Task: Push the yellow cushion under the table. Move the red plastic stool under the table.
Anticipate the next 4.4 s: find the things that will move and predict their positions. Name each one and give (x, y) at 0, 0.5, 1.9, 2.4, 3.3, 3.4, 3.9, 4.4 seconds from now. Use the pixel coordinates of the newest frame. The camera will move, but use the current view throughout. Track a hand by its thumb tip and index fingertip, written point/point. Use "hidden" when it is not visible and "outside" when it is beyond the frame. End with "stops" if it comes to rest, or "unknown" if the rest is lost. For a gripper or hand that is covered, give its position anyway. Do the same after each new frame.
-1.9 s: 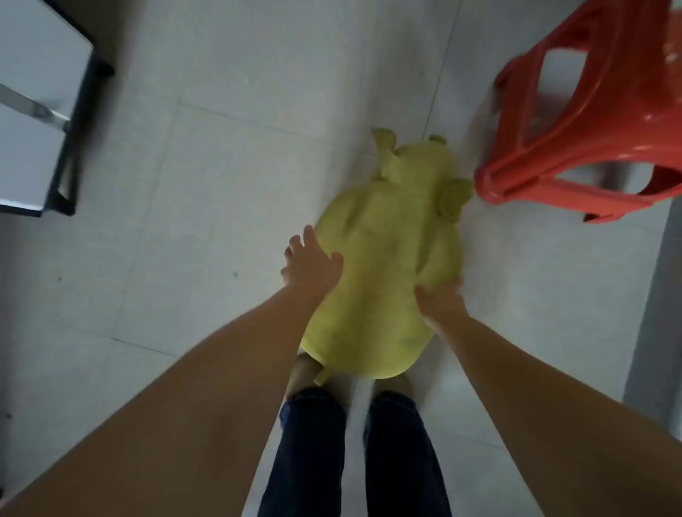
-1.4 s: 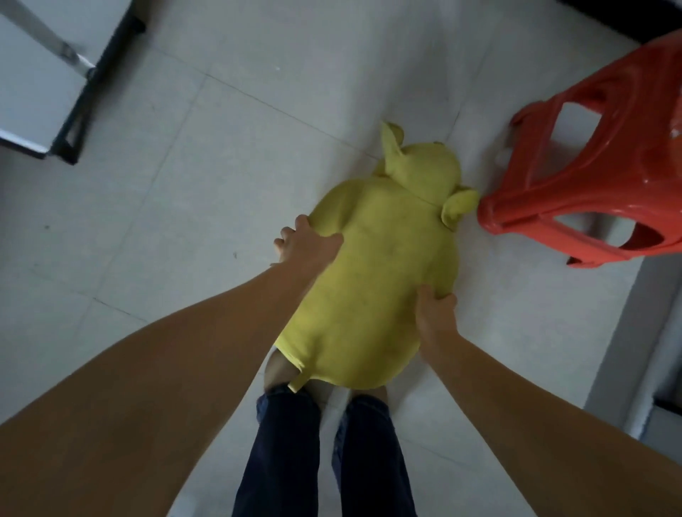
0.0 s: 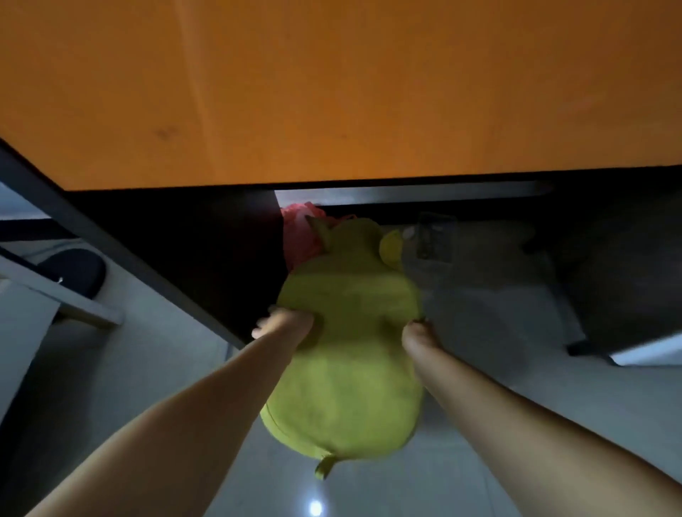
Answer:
yellow animal-shaped cushion: (346, 346) (332, 335) hidden hidden hidden hidden hidden (325, 326)
right hand: (418, 324)/(423, 326) (386, 312)/(396, 298) unknown

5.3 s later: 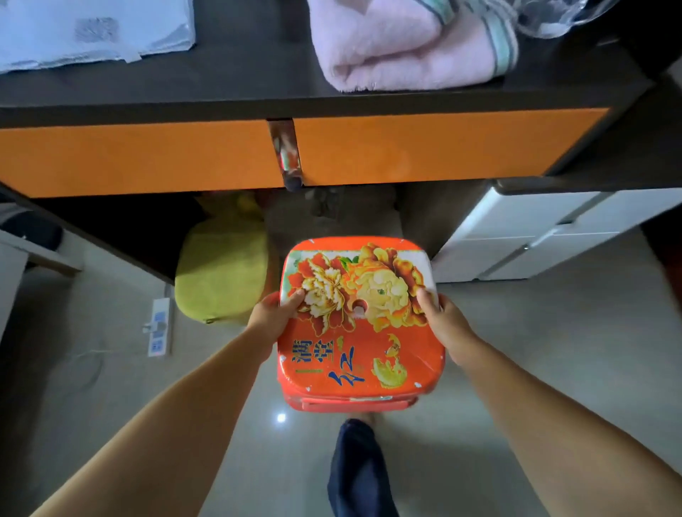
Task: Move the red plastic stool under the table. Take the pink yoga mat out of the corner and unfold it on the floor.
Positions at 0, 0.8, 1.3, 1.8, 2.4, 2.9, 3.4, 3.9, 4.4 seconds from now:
red plastic stool: (360, 322) (349, 252) (359, 230) stops
left hand: (304, 291)/(300, 299) (310, 232)/(308, 232) (392, 246)/(398, 255) outside unknown
right hand: (419, 286)/(417, 299) (393, 228)/(399, 236) (436, 266)/(445, 259) outside unknown

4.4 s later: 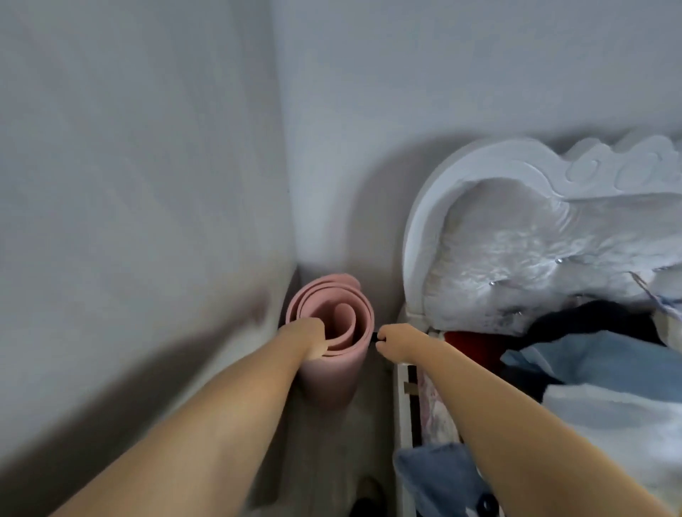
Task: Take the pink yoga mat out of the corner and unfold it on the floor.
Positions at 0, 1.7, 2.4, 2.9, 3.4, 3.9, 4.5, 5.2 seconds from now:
pink yoga mat: (335, 339) (345, 340) (323, 493) outside outside hidden hidden outside
right hand: (380, 340)/(380, 340) (395, 335)/(393, 330) outside/(378, 513) outside unknown

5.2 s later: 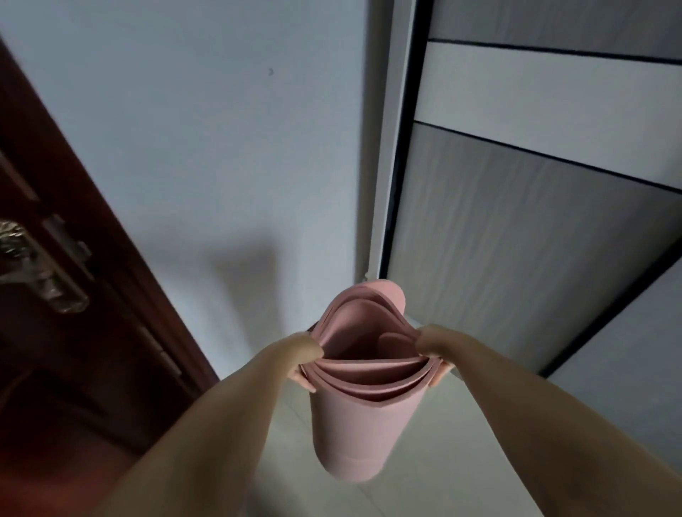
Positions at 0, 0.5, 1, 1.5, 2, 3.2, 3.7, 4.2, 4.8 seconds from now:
pink yoga mat: (365, 382) (384, 338) (372, 395) (381, 402) (372, 406) (350, 390) (370, 407) (391, 426) (432, 458)
left hand: (317, 363)/(313, 353) (350, 323)/(359, 321) (340, 406)/(346, 384) (332, 435)/(337, 414) (339, 424)/(344, 398) (297, 383)/(297, 369) unknown
right hand: (423, 353)/(409, 353) (422, 356)/(412, 344) (380, 448)/(393, 414) (366, 480)/(385, 454) (368, 452)/(381, 456) (371, 423)/(392, 431) unknown

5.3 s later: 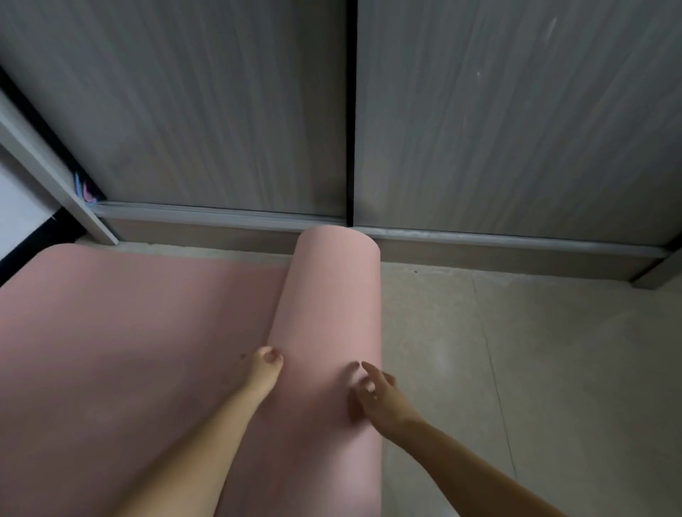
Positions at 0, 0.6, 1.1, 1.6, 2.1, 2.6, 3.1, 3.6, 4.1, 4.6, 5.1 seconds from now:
pink yoga mat: (282, 373) (291, 357) (350, 365) (398, 383) (473, 399) (519, 405) (537, 383) (621, 413) (645, 420) (598, 426) (621, 415)
left hand: (280, 359)/(269, 354) (319, 345)/(319, 349) (403, 356)/(402, 383) (419, 357)/(450, 379) (503, 371)/(526, 397) (599, 378)/(600, 391) (645, 364)/(650, 401) outside outside outside outside
right hand: (359, 385)/(360, 359) (418, 389)/(419, 386) (490, 399)/(494, 391) (545, 410)/(524, 413) (581, 346)/(559, 353) (664, 391)/(647, 409) outside/(655, 424) outside outside outside outside

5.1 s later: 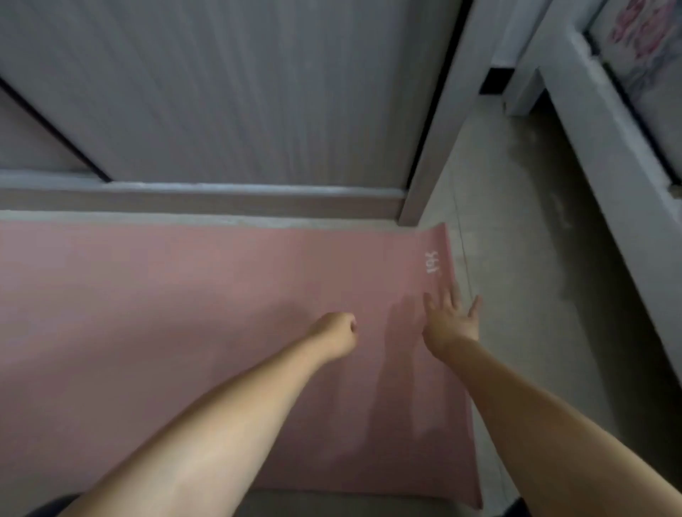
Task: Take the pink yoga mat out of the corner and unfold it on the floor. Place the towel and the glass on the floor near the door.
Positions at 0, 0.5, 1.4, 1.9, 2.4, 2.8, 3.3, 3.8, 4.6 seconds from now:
left hand: (350, 327)/(351, 331) outside unknown
right hand: (436, 319)/(428, 288) (213, 75)/(246, 117) unknown

